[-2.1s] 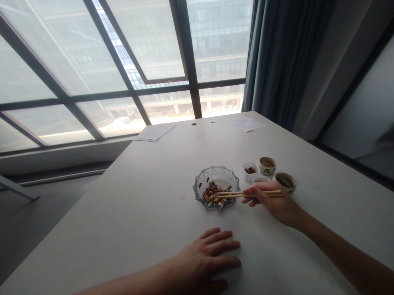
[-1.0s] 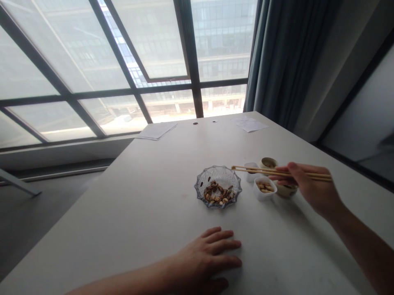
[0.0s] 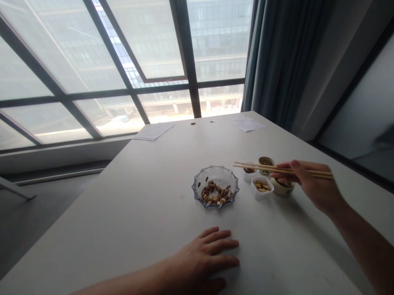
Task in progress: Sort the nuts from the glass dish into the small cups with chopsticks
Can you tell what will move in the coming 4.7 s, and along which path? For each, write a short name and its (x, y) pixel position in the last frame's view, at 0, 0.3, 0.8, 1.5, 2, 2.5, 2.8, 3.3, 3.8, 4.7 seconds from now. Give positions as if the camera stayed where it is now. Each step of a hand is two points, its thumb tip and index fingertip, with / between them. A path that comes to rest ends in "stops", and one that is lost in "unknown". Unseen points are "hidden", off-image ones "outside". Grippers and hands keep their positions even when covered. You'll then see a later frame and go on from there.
pair of wooden chopsticks: (283, 170) (253, 192) (246, 195) (306, 162) (319, 160) (241, 176) (224, 172) (229, 180) (241, 180) (262, 164)
pale nut: hidden hidden (210, 196) (256, 154) hidden hidden hidden hidden hidden hidden
right hand: (287, 161)/(278, 166) (252, 184)/(248, 191) (246, 189)/(241, 196) (306, 151)/(302, 158) (321, 144)/(312, 157) (227, 158)/(238, 178) (211, 160)/(221, 176) (218, 181)/(224, 188) (228, 173)/(236, 185) (250, 151)/(255, 164)

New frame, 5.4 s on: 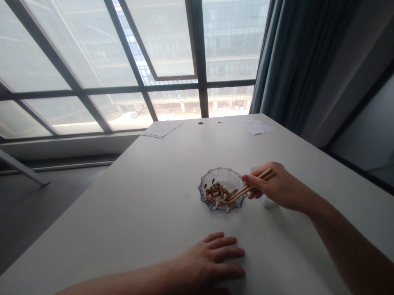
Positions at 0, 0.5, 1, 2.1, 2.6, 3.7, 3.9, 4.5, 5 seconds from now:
pair of wooden chopsticks: (251, 186) (261, 179) (352, 162) (250, 180) (250, 178) (270, 169) (258, 178) (256, 179) (255, 182)
right hand: (235, 179)/(244, 192) (246, 166)/(253, 179) (335, 144)/(341, 160) (236, 167)/(243, 181) (242, 159)/(246, 177) (259, 156)/(263, 166) (246, 165)/(252, 176) (245, 160)/(251, 177) (241, 168)/(249, 185)

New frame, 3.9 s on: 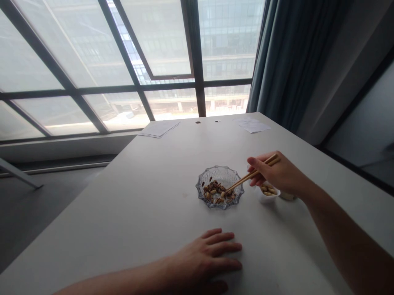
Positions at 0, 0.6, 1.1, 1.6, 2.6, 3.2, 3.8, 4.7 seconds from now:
pair of wooden chopsticks: (252, 175) (251, 175) (250, 179) (253, 176) (277, 158) (249, 178) (295, 151) (262, 166)
right hand: (242, 162)/(247, 173) (241, 157)/(247, 174) (236, 165)/(245, 181) (242, 157)/(249, 175) (268, 141)/(270, 155) (238, 169)/(244, 181) (286, 134)/(287, 149) (254, 151)/(255, 164)

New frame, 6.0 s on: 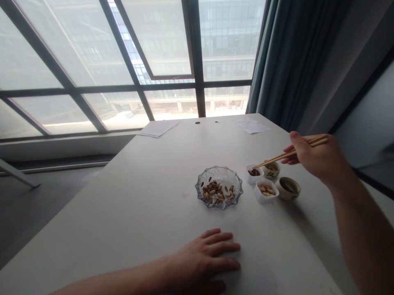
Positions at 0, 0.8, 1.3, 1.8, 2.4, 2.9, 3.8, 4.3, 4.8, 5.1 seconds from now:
pair of wooden chopsticks: (291, 153) (239, 172) (247, 168) (238, 181) (242, 179) (248, 176) (235, 182) (257, 167) (304, 145) (304, 143)
pale nut: hidden hidden hidden hidden hidden hidden hidden (224, 183) (270, 162) hidden
right hand: (284, 133)/(284, 149) (231, 160)/(242, 176) (240, 150)/(246, 168) (223, 167)/(242, 179) (228, 170)/(243, 182) (231, 172)/(238, 181) (219, 181)/(231, 188) (240, 159)/(247, 170) (287, 132)/(294, 143) (287, 131)/(291, 142)

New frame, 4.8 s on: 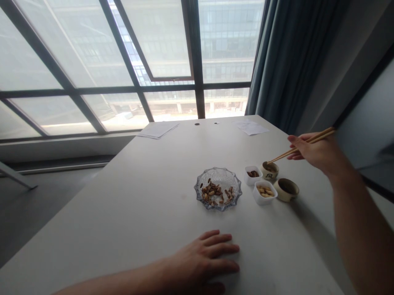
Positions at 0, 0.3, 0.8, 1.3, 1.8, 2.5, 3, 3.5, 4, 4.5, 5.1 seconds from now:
pair of wooden chopsticks: (302, 147) (301, 145) (235, 182) (234, 183) (301, 147) (280, 154) (242, 183) (244, 181) (286, 154) (303, 148) (233, 180)
pale nut: hidden hidden hidden (209, 195) (266, 161) hidden hidden hidden hidden hidden hidden
pale nut: hidden hidden hidden hidden hidden hidden hidden hidden (246, 170) (269, 164) hidden
right hand: (285, 134)/(292, 145) (285, 133)/(289, 144) (222, 181)/(229, 189) (220, 178)/(227, 188) (283, 139)/(287, 148) (262, 148)/(266, 155) (226, 183)/(235, 190) (226, 180)/(237, 190) (268, 144)/(272, 155) (286, 136)/(291, 146) (223, 170)/(228, 181)

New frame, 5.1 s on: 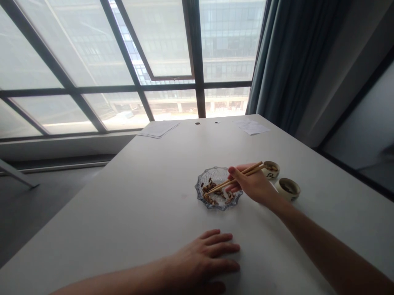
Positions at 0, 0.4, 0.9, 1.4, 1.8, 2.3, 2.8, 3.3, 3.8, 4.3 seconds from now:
pair of wooden chopsticks: (235, 179) (233, 184) (294, 154) (303, 162) (296, 164) (265, 169) (234, 185) (282, 159) (303, 159) (263, 166)
tan peanut: hidden (208, 197) (240, 171) (269, 188) hidden hidden hidden hidden hidden hidden
tan peanut: hidden hidden hidden hidden hidden hidden (212, 198) (237, 174) (264, 183) hidden
right hand: (224, 169)/(229, 181) (221, 170)/(228, 185) (276, 137)/(275, 154) (284, 150)/(288, 161) (274, 158)/(280, 162) (245, 163)/(250, 173) (219, 177)/(227, 190) (261, 146)/(264, 160) (280, 148)/(286, 158) (246, 156)/(247, 168)

